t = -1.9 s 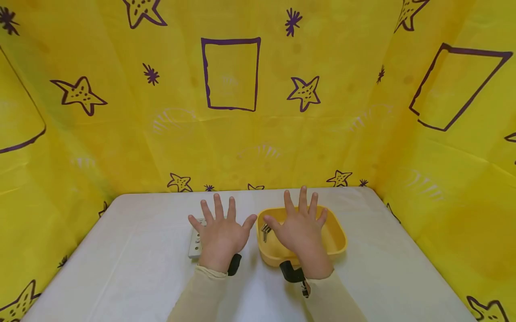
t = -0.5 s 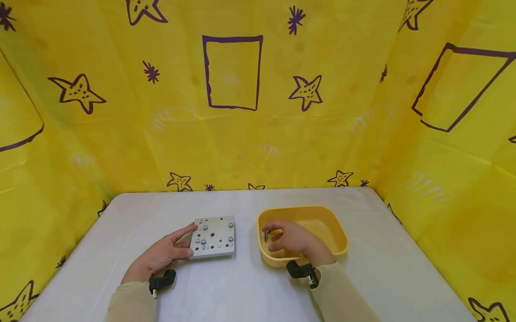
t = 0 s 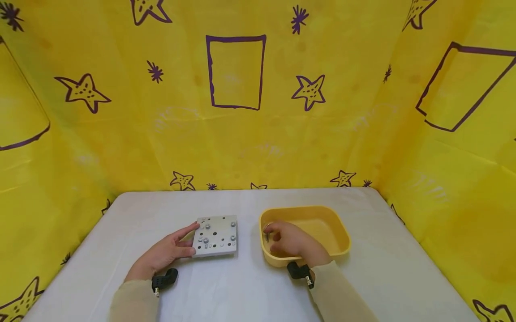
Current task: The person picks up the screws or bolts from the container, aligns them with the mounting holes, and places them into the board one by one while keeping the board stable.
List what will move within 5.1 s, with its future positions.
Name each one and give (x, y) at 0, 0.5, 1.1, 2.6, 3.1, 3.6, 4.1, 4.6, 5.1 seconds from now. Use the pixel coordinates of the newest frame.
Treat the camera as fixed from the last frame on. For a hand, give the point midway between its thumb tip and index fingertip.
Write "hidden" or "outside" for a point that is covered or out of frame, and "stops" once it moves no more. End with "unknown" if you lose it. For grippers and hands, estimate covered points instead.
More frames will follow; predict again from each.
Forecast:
small silver screw: hidden hidden hidden (235, 223) (230, 239) (230, 243) stops
right hand: (264, 244) (265, 248) (264, 247) (229, 223) (223, 236) (224, 237) (264, 209) (261, 241) (263, 243)

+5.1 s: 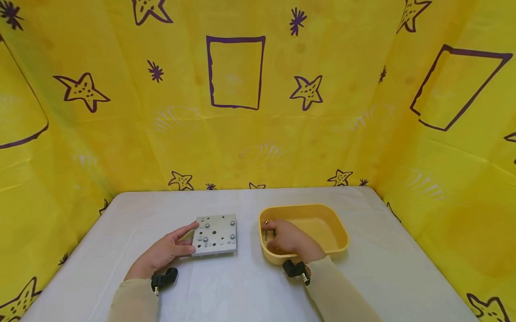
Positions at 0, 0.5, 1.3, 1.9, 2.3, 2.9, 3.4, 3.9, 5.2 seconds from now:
small silver screw: hidden hidden (281, 218) (251, 189) (230, 209) (224, 216) stops
right hand: (263, 241) (264, 242) (274, 221) (245, 192) (226, 205) (219, 211) (232, 197) (282, 190) (274, 239)

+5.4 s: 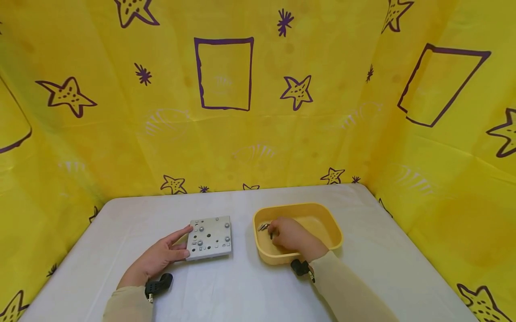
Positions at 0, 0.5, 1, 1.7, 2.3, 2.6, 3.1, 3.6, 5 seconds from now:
small silver screw: (271, 234) (273, 234) (283, 222) (258, 211) (220, 228) (218, 236) (216, 238) (216, 242) (217, 246)
right hand: (269, 239) (269, 241) (274, 227) (255, 211) (214, 230) (213, 233) (212, 236) (210, 237) (242, 207)

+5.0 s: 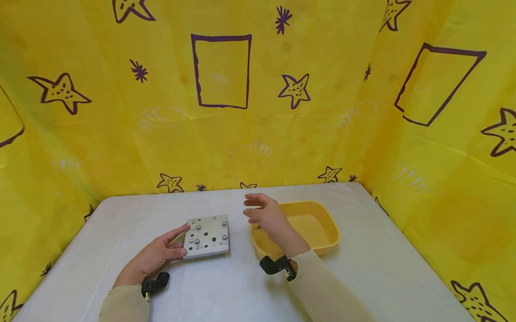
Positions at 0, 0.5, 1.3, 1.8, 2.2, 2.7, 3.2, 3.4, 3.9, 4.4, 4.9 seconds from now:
small silver screw: hidden (268, 223) (274, 225) (274, 227) (278, 225) (268, 210) (229, 219) (215, 232) (209, 242) stops
right hand: (239, 206) (265, 224) (273, 229) (272, 233) (275, 229) (264, 211) (225, 222) (210, 231) (202, 242) stops

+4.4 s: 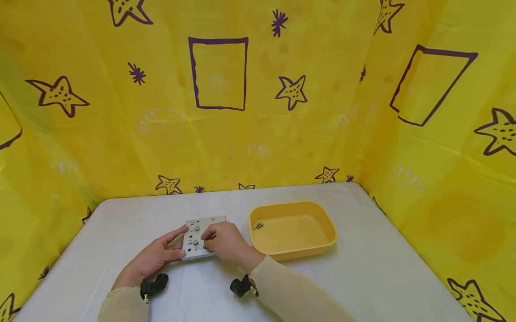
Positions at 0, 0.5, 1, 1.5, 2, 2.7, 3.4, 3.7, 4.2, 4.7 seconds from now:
small silver screw: hidden hidden hidden (259, 227) (259, 227) (257, 230) (262, 225) (264, 215) (240, 191) (210, 216)
right hand: (198, 245) (198, 245) (203, 242) (254, 225) (250, 233) (255, 236) (256, 229) (258, 217) (234, 193) (204, 208)

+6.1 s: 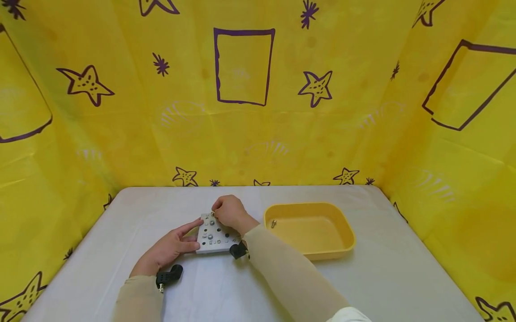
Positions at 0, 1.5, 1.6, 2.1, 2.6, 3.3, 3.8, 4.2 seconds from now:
small silver screw: (273, 224) (273, 224) (273, 224) (277, 230) (280, 231) (279, 214) (273, 196) (245, 207)
right hand: (209, 214) (268, 234) (269, 235) (272, 238) (277, 239) (274, 217) (266, 198) (236, 202)

